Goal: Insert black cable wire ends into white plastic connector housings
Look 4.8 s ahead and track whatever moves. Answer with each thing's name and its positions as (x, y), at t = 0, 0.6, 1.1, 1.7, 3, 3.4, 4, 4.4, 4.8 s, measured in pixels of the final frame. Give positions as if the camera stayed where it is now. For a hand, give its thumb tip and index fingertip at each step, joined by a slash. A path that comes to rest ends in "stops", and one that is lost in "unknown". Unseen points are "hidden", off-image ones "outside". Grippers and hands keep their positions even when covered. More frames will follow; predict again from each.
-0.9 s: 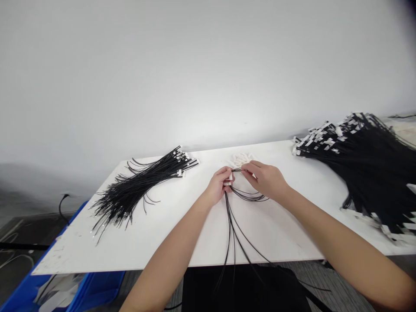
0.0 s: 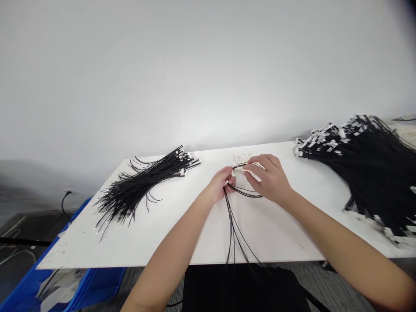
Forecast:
left hand: (233, 167)/(232, 174) (225, 162)/(227, 170) (225, 162)/(228, 170) (226, 162)/(229, 171) (224, 161)/(225, 168) (230, 164)/(229, 171) (228, 163)/(230, 167) stops
right hand: (249, 172)/(246, 169) (235, 196)/(234, 200) (236, 193)/(235, 198) (237, 192)/(236, 196) (260, 163)/(262, 162) (283, 140)/(281, 137) (253, 167)/(257, 168) stops

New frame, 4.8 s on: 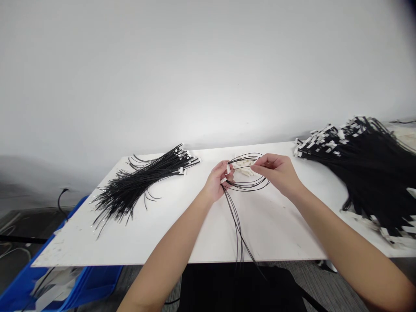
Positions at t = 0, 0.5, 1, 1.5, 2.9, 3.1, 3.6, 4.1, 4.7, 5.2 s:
left hand: (228, 163)/(229, 166) (228, 162)/(229, 167) (234, 165)/(235, 170) (235, 167)/(237, 173) (226, 162)/(230, 168) stops
right hand: (252, 166)/(257, 169) (251, 170)/(253, 171) (251, 172)/(249, 175) (248, 176)/(247, 179) (235, 194)/(231, 198) (235, 192)/(230, 196) (237, 189)/(233, 194) (237, 196)/(235, 197) (237, 190)/(234, 195) (245, 172)/(243, 172)

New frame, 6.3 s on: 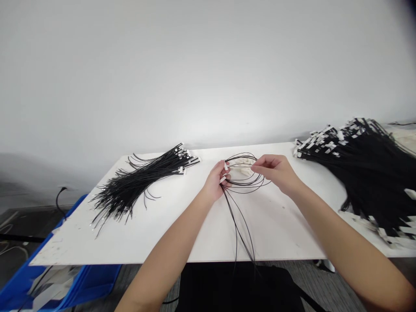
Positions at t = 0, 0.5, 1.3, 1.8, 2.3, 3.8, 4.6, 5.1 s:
right hand: (252, 168)/(256, 169) (252, 170)/(257, 171) (252, 171)/(255, 171) (254, 169)/(250, 169) (248, 172)/(247, 174) (233, 192)/(237, 191) (235, 189)/(231, 194) (238, 185)/(235, 192)

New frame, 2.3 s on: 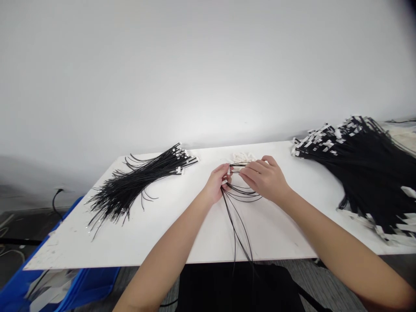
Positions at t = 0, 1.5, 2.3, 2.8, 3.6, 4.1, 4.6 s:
black wire harness with white connectors: (231, 187) (229, 178) stops
left hand: (229, 163)/(232, 170) (217, 158)/(220, 162) (217, 159)/(221, 163) (218, 158)/(221, 164) (221, 161)/(223, 167) (217, 160)/(217, 171) (218, 161)/(217, 174)
right hand: (246, 172)/(245, 174) (231, 192)/(235, 191) (233, 189)/(229, 194) (236, 185)/(233, 192) (236, 187)/(232, 193) (231, 194)/(227, 200) (232, 192)/(228, 197)

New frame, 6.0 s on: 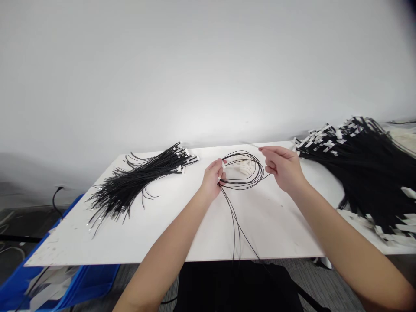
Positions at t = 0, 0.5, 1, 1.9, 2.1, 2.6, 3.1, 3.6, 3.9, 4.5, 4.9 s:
right hand: (264, 151)/(262, 150) (252, 165)/(252, 166) (251, 166)/(250, 167) (245, 170)/(243, 171) (245, 171)/(242, 172) (244, 172)/(242, 175) (245, 172)/(243, 176) (245, 170)/(243, 166) (242, 183)/(237, 184) (233, 191)/(229, 197) (233, 189)/(231, 193)

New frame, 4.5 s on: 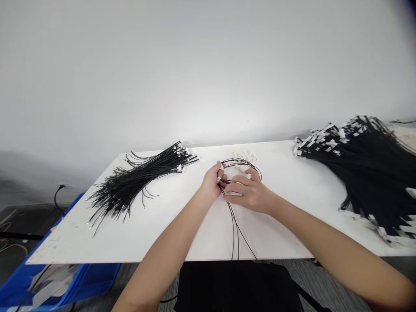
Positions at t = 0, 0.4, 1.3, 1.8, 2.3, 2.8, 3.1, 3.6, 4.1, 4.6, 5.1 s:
right hand: (234, 191)/(230, 197) (234, 189)/(232, 193) (280, 142)/(278, 144) (252, 162)/(252, 164) (254, 167)/(254, 168) (252, 167)/(252, 168) (251, 167)/(251, 169) (251, 166)/(250, 167) (254, 161)/(253, 163) (280, 142)/(278, 148) (271, 148)/(275, 148)

